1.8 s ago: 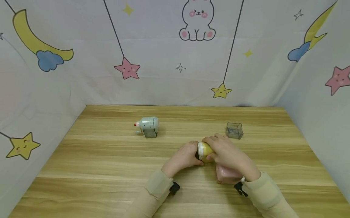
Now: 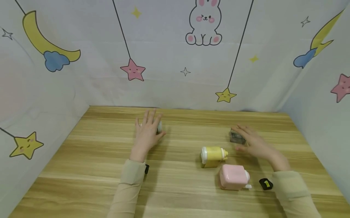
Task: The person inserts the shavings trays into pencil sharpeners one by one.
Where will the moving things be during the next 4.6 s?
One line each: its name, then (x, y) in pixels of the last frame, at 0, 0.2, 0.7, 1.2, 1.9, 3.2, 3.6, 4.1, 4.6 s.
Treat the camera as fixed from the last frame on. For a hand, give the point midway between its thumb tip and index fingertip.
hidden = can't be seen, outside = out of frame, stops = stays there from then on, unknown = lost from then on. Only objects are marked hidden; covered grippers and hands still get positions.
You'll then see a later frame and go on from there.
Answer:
pale green pencil sharpener: (154, 128) (154, 128) (153, 129) (153, 129) (159, 129) (172, 131) (175, 131) (178, 131) (181, 131)
left hand: (161, 123) (161, 124) (160, 126) (154, 128) (160, 129) (172, 131) (174, 130) (177, 131) (180, 131)
right hand: (229, 137) (228, 137) (231, 133) (235, 132) (233, 133) (231, 134) stops

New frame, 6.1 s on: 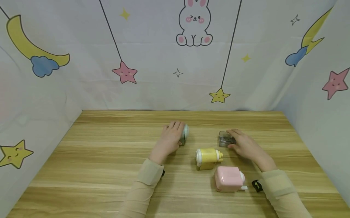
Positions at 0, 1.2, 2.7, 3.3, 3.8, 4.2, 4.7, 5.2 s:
pale green pencil sharpener: (180, 134) (187, 134) (192, 135) (195, 135) (197, 134) stops
clear gray shavings tray: (226, 139) (226, 139) (225, 140) (224, 139) (223, 139) (222, 139) (221, 139) (218, 139)
left hand: (181, 133) (186, 133) (192, 133) (194, 133) (196, 133) stops
right hand: (223, 137) (222, 137) (222, 137) (221, 137) (220, 137) (219, 137) (218, 136) (215, 136)

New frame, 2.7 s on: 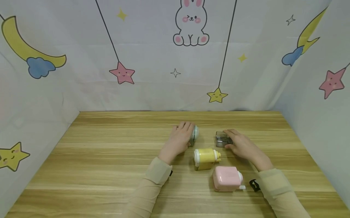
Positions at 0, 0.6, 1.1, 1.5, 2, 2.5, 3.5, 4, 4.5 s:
pale green pencil sharpener: (190, 135) (193, 135) (195, 134) (197, 134) (197, 134) (197, 134) (197, 135) (200, 135) (202, 134)
clear gray shavings tray: (223, 139) (222, 139) (221, 138) (220, 139) (219, 139) (216, 138) (213, 138) stops
left hand: (190, 133) (192, 134) (194, 133) (195, 133) (195, 133) (195, 133) (195, 133) (198, 133) (200, 134)
right hand: (220, 137) (219, 137) (218, 136) (217, 136) (216, 136) (213, 136) unknown

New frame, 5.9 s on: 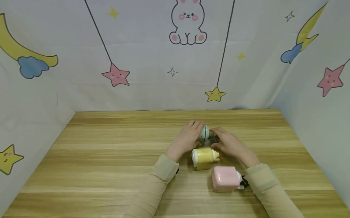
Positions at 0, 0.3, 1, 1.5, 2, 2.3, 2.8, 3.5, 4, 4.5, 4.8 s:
right hand: (207, 136) (206, 137) (206, 137) (205, 138) (203, 139) (203, 138) (201, 137) stops

